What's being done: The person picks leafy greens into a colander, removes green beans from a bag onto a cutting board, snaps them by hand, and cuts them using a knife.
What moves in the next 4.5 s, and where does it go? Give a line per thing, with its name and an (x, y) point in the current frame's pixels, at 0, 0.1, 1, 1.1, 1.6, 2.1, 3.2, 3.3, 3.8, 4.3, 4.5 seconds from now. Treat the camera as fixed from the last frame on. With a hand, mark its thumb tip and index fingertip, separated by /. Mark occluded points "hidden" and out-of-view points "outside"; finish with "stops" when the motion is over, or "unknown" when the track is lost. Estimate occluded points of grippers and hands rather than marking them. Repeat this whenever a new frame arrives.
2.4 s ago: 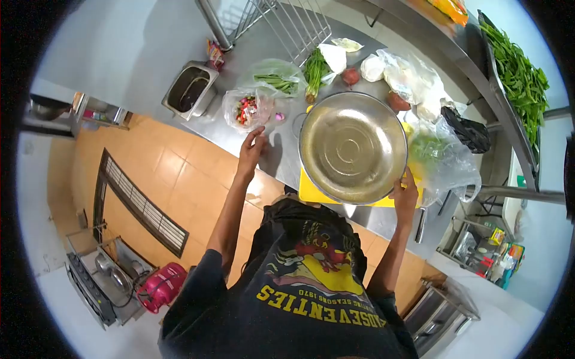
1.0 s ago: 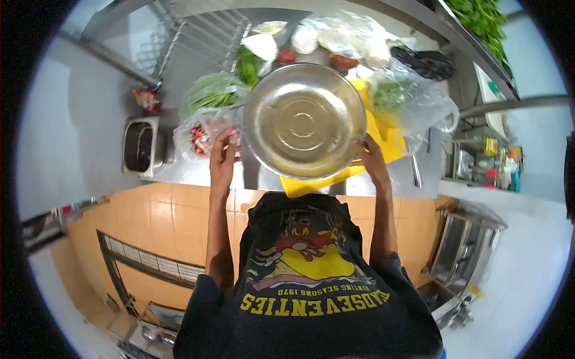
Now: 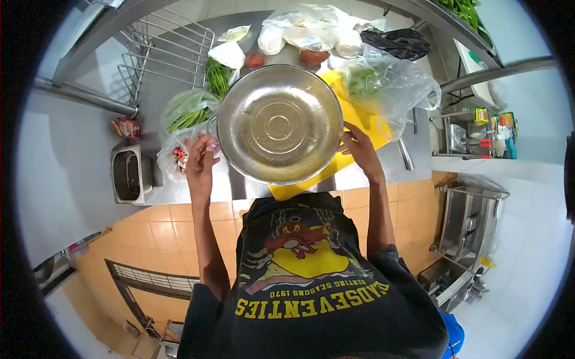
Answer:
clear bag of green beans: (189, 114) (189, 114) (189, 114) (189, 114) (189, 114) (185, 113) (306, 86) (327, 97) (364, 116) (372, 141) (370, 140)
clear bag of leafy greens: (384, 86) (384, 86) (372, 76) (370, 78) (376, 82) (386, 87) stops
left hand: (209, 148)/(208, 135) (212, 147)/(210, 134) (216, 150)/(215, 138) (217, 153)/(215, 141) (169, 131)/(153, 130) (151, 108)/(152, 100) (283, 42)/(293, 37) (320, 52)/(329, 48) (371, 84)/(377, 78) (354, 146)/(352, 140) (304, 184)/(309, 188)
right hand: (341, 134)/(342, 124) (342, 134)/(341, 125) (390, 69)/(395, 60) (380, 80)/(386, 69) (347, 98)/(346, 93) (334, 110)/(333, 106) (342, 98)/(356, 74) (355, 103)/(366, 86) (399, 117)/(396, 112) (412, 135)/(406, 131) (417, 135)/(412, 133)

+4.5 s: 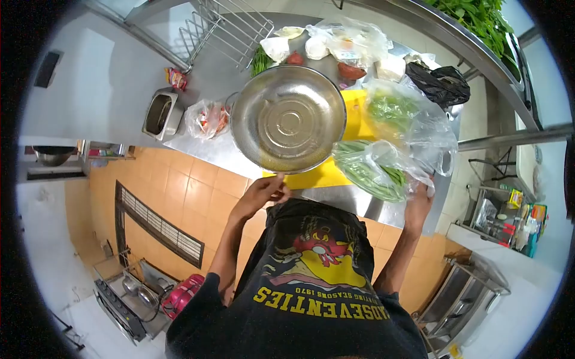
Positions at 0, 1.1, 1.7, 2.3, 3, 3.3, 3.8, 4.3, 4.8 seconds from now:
steel colander: (288, 119) (270, 100) (267, 97) (269, 98) (269, 98) (269, 98) (269, 98) (270, 91) (234, 65)
clear bag of green beans: (376, 170) (351, 144) (350, 142) (350, 144) (353, 154) (353, 155) (342, 149) stops
left hand: (281, 176)/(290, 186) (250, 140)/(257, 142) (246, 140)/(252, 139) (325, 162)/(319, 145) (333, 144)/(334, 139) (335, 146)/(341, 142) (308, 156)/(305, 143) (256, 133)/(258, 133) (212, 110)/(223, 109)
right hand: (421, 179)/(418, 175) (373, 162)/(385, 145) (374, 160)/(384, 144) (372, 156)/(380, 141) (379, 141)/(374, 144) (383, 139)/(377, 143) (364, 164)/(371, 141) stops

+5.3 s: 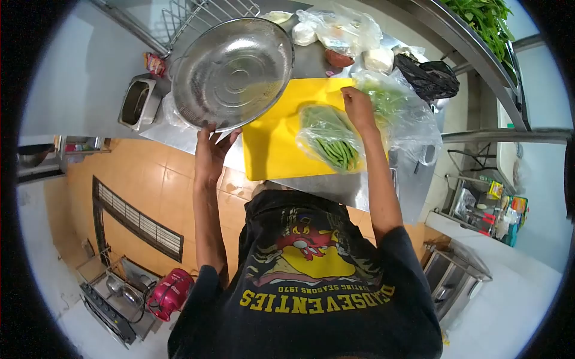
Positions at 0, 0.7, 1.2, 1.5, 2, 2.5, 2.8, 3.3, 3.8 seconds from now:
steel colander: (233, 74) (246, 78) (249, 90) (258, 82) stops
small bag of chilies and shallots: (172, 110) (172, 110) (172, 110) (172, 110) (172, 110) (172, 110) (186, 106) (168, 111) (169, 112)
small shallot piece: (330, 74) (330, 74) (327, 71) (332, 68) (325, 81) (250, 79) (198, 83) (172, 100) hidden
left hand: (210, 125)/(218, 123) (223, 123)/(221, 118) (228, 135)/(222, 130) (236, 125)/(231, 122) (237, 122)/(236, 119) (168, 127)/(170, 127) (184, 123)/(175, 113) (171, 130)/(161, 113) (173, 131)/(163, 112)
right hand: (345, 97)/(343, 90) (340, 92)/(340, 87) (328, 74)/(326, 71) (331, 72)/(330, 67) (327, 81)/(325, 76) (256, 82)/(253, 76) (203, 86)/(201, 82) (176, 104)/(173, 99) (175, 100)/(172, 99)

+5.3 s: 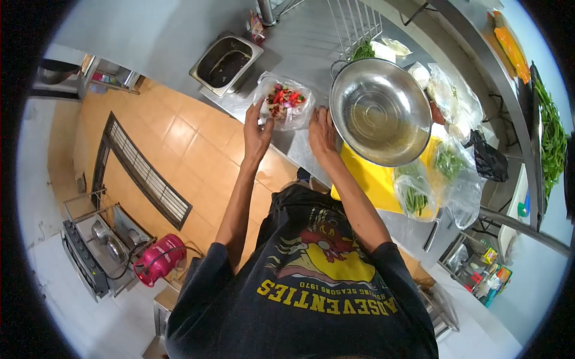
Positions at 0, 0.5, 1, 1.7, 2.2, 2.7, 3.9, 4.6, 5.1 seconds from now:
clear bag of green beans: (414, 190) (414, 190) (414, 190) (414, 190) (414, 190) (414, 190) (416, 188) (418, 192) (425, 199)
peeled purple shallot: hidden (299, 109) (275, 99) (275, 99) hidden hidden hidden hidden hidden
left hand: (270, 121)/(262, 97) (272, 119)/(265, 93) (274, 123)/(266, 97) (274, 121)/(266, 96) (273, 113)/(269, 102) (310, 119)/(314, 106) (396, 194)/(401, 175) (401, 193)/(406, 181) (413, 197)/(416, 185)
right hand: (316, 125)/(317, 111) (299, 115)/(295, 102) (290, 102)/(286, 96) (295, 89)/(295, 89) (353, 96)/(352, 92) (427, 151)/(426, 148) (420, 203)/(425, 194) (423, 201)/(426, 191) (433, 207)/(433, 199)

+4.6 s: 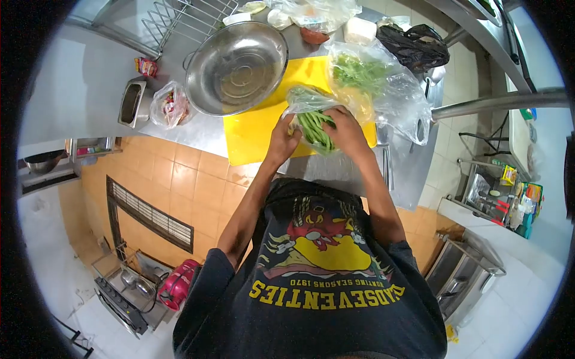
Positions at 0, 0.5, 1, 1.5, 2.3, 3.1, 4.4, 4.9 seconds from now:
clear bag of green beans: (314, 119) (318, 122) (321, 124) (322, 125) (321, 123) (330, 76) (325, 73) (325, 68)
single green bean: hidden (333, 119) (350, 125) (341, 124) (346, 112) (351, 42) (327, 115) (387, 98)
left hand: (298, 130)/(297, 115) (301, 127)/(298, 112) (298, 127)/(297, 114) (314, 123)/(311, 116) (301, 131)/(289, 115) (297, 73)/(298, 42) (314, 110)/(317, 105) (356, 113)/(357, 94)
right hand: (325, 127)/(325, 114) (340, 127)/(338, 118) (359, 136)/(356, 127) (352, 134)/(349, 129) (351, 130)/(357, 120) (357, 63)/(356, 67) (342, 133)/(338, 129) (388, 116)/(385, 108)

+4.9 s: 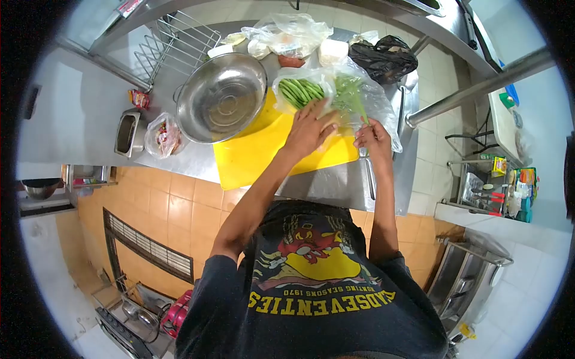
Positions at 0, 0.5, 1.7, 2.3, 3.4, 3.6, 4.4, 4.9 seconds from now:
clear bag of green beans: (301, 91) (294, 89) (294, 92) (297, 92) (306, 106) (304, 102) (306, 109) (312, 92)
single green bean: (361, 110) (353, 114) (353, 105) (382, 105) (341, 70) (324, 81) (336, 87) (340, 65)
left hand: (333, 128)/(333, 111) (305, 110)/(299, 93) (304, 125)/(294, 107) (308, 130)/(303, 114) (284, 103)/(286, 104) (285, 97)/(291, 96) (281, 104)/(286, 103) (284, 89)/(292, 88)
right hand: (364, 127)/(361, 121) (355, 127)/(354, 120) (353, 115)/(358, 110) (372, 113)/(378, 103) (340, 80)/(341, 83) (328, 97)/(320, 96) (332, 101)/(329, 103) (339, 76)/(340, 76)

